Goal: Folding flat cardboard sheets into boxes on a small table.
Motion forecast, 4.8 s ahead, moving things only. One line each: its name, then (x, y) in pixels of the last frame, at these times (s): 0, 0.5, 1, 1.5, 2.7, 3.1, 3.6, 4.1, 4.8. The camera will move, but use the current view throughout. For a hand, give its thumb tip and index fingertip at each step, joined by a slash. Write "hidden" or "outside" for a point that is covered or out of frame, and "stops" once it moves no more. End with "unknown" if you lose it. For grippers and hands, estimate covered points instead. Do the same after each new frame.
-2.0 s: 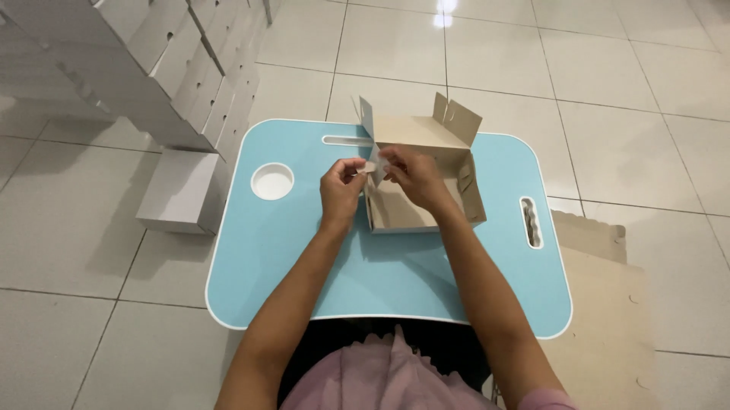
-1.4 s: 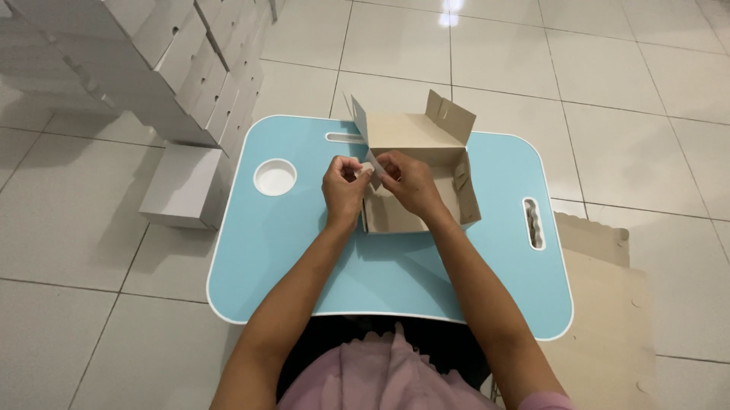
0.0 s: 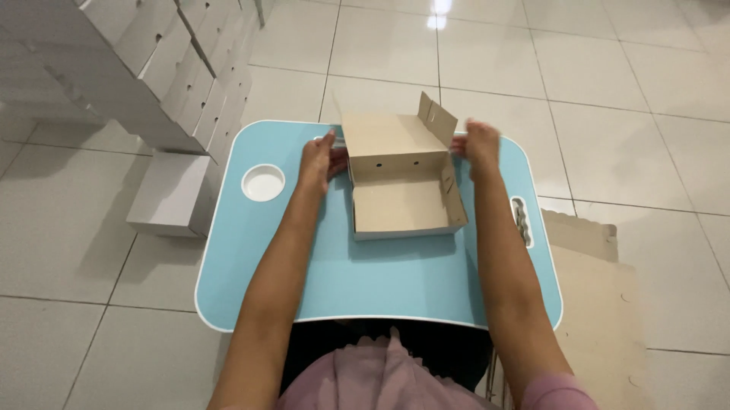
white cardboard box with brown interior: (401, 180) (397, 157) (399, 140) (392, 151) (384, 157) (374, 157) (372, 160) (390, 158) (412, 172)
left hand: (330, 129)/(334, 141) (354, 123)/(347, 125) (309, 102)/(319, 98) (409, 130)/(387, 127) (402, 138)/(402, 114) (407, 144)/(407, 121) (419, 159)/(431, 135) (351, 151)/(323, 142) (409, 168)/(391, 151)
right hand: (475, 120)/(471, 126) (441, 106)/(444, 109) (414, 117)/(459, 74) (394, 135)/(423, 86) (426, 134)/(421, 126) (420, 140)/(419, 134) (410, 147)/(441, 116) (456, 132)/(477, 106) (404, 159)/(418, 168)

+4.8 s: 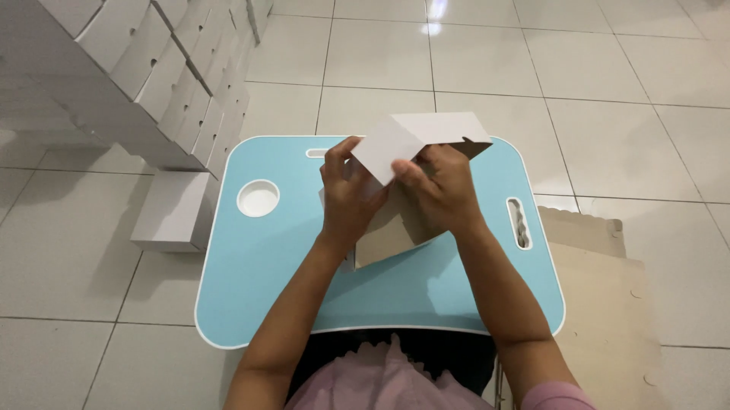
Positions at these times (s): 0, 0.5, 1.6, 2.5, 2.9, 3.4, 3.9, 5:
white cardboard box with brown interior: (401, 177) (409, 177) (404, 174) (414, 172) (409, 169) (401, 157) (389, 156) (386, 187)
left hand: (400, 172)/(379, 157) (395, 190)/(402, 176) (367, 160)/(363, 154) (385, 174)/(371, 169) (361, 152)/(356, 157) (338, 145)/(332, 131) (322, 156)/(322, 121) (328, 180)/(333, 152)
right hand: (391, 165)/(408, 173) (455, 140)/(451, 155) (388, 156)/(378, 155) (384, 161)/(381, 148) (380, 173)/(374, 164) (444, 162)/(493, 121) (442, 151)/(435, 149) (433, 170)/(425, 145)

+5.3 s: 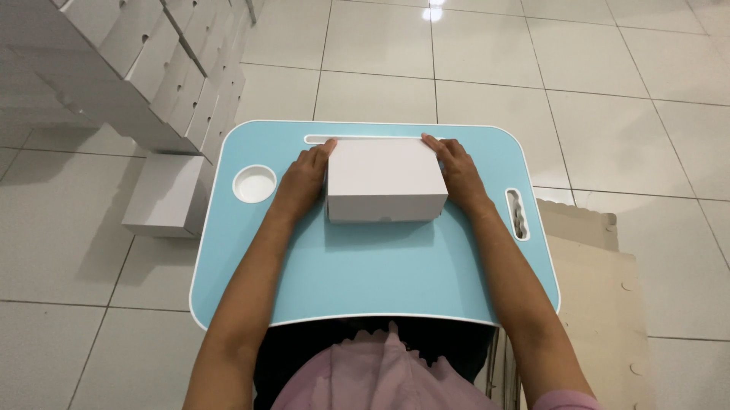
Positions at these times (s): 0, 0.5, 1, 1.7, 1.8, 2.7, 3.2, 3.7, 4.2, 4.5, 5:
white cardboard box with brown interior: (384, 177) (384, 175) (378, 167) (297, 156) (251, 158) (78, 180) (130, 182) stops
die-cut cardboard sheet, brown with white reverse: (591, 327) (591, 327) (591, 327) (591, 327) (591, 327) (591, 327) (591, 327) (591, 327) (591, 327) (591, 327) (654, 329)
left hand: (321, 174)/(334, 141) (345, 159)/(333, 121) (357, 178)/(346, 143) (284, 172)/(252, 150) (251, 177)/(213, 158) (119, 221)/(86, 238) (141, 206)/(91, 211) (256, 219)/(228, 190) (436, 227)/(439, 198) (500, 255)/(509, 226) (496, 252)/(504, 226)
right hand: (431, 164)/(423, 134) (427, 153)/(434, 116) (399, 169)/(407, 139) (353, 141)/(365, 128) (315, 139)/(322, 125) (176, 206)/(159, 163) (199, 199)/(184, 167) (281, 190)/(290, 167) (552, 226)/(573, 219) (512, 272)/(541, 256) (505, 270)/(532, 239)

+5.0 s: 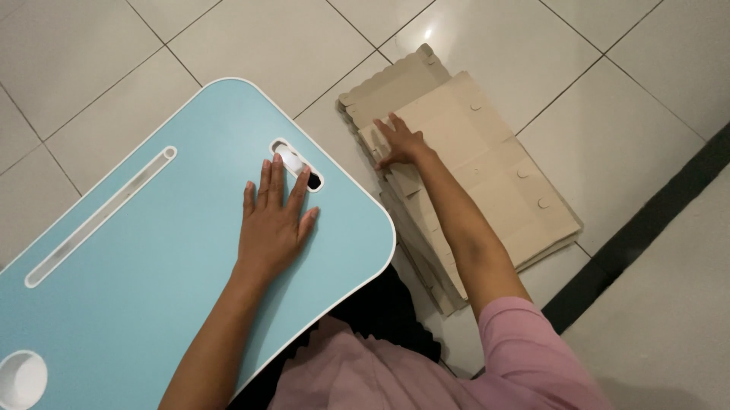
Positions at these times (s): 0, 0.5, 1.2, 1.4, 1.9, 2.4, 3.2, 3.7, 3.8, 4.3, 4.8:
die-cut cardboard sheet, brown with white reverse: (473, 182) (435, 191) (95, 347) (94, 351) outside outside outside outside outside outside outside
left hand: (317, 207)/(307, 170) (302, 207)/(291, 170) (123, 218)/(132, 189) (64, 266)/(78, 255) (221, 392)/(180, 333) (256, 399)/(218, 346) (190, 386)/(176, 360) (246, 402)/(172, 377) (266, 390)/(193, 362) outside/(180, 402) outside
right hand: (375, 171)/(375, 121) (416, 123)/(417, 128) (95, 223)/(92, 228) (118, 317)/(97, 295) (122, 293)/(108, 253) (279, 400)/(212, 347) (254, 290)/(245, 285) (290, 345)/(268, 282) (281, 364)/(252, 299) (315, 330)/(269, 305) (247, 273)/(228, 245)

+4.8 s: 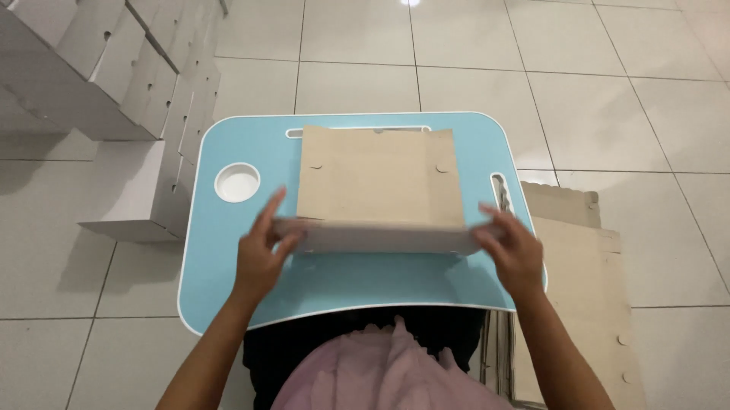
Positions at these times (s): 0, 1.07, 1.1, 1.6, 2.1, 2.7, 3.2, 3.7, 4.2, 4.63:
left hand: (301, 235)/(280, 190) (398, 236)/(402, 205) (399, 236)/(403, 205) (405, 250)/(406, 208) (405, 247)/(404, 208) (369, 179)/(359, 152) (345, 169)/(328, 145) (392, 182)/(383, 154) (350, 167)/(336, 143) (352, 170)/(337, 146)
right hand: (475, 233)/(480, 208) (404, 166)/(398, 152) (400, 160)/(394, 145) (385, 131)/(393, 135) (396, 168)/(400, 169) (399, 164)/(398, 165) (348, 177)/(346, 157) (421, 164)/(438, 144) (403, 162)/(415, 142) (407, 168)/(415, 147)

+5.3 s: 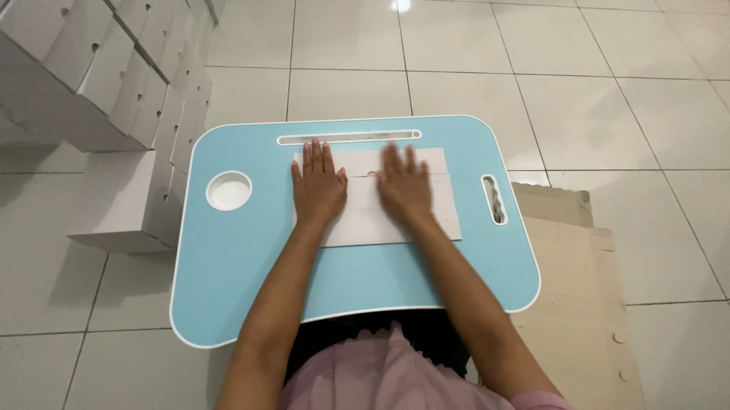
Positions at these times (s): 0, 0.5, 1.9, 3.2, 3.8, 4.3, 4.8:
die-cut cardboard sheet, brown with white reverse: (374, 198) (375, 198) (374, 198) (371, 177) (368, 180) (372, 185) (374, 192)
left hand: (340, 169)/(326, 146) (345, 170)/(328, 146) (387, 204)/(375, 175) (343, 181)/(332, 152) (342, 188)/(332, 154) (343, 193)/(332, 171) (345, 198)/(336, 171)
right hand: (379, 172)/(386, 151) (400, 164)/(403, 144) (402, 194)/(418, 169) (404, 159)/(413, 159) (399, 160)/(411, 161) (401, 161)/(416, 169) (402, 159)/(417, 171)

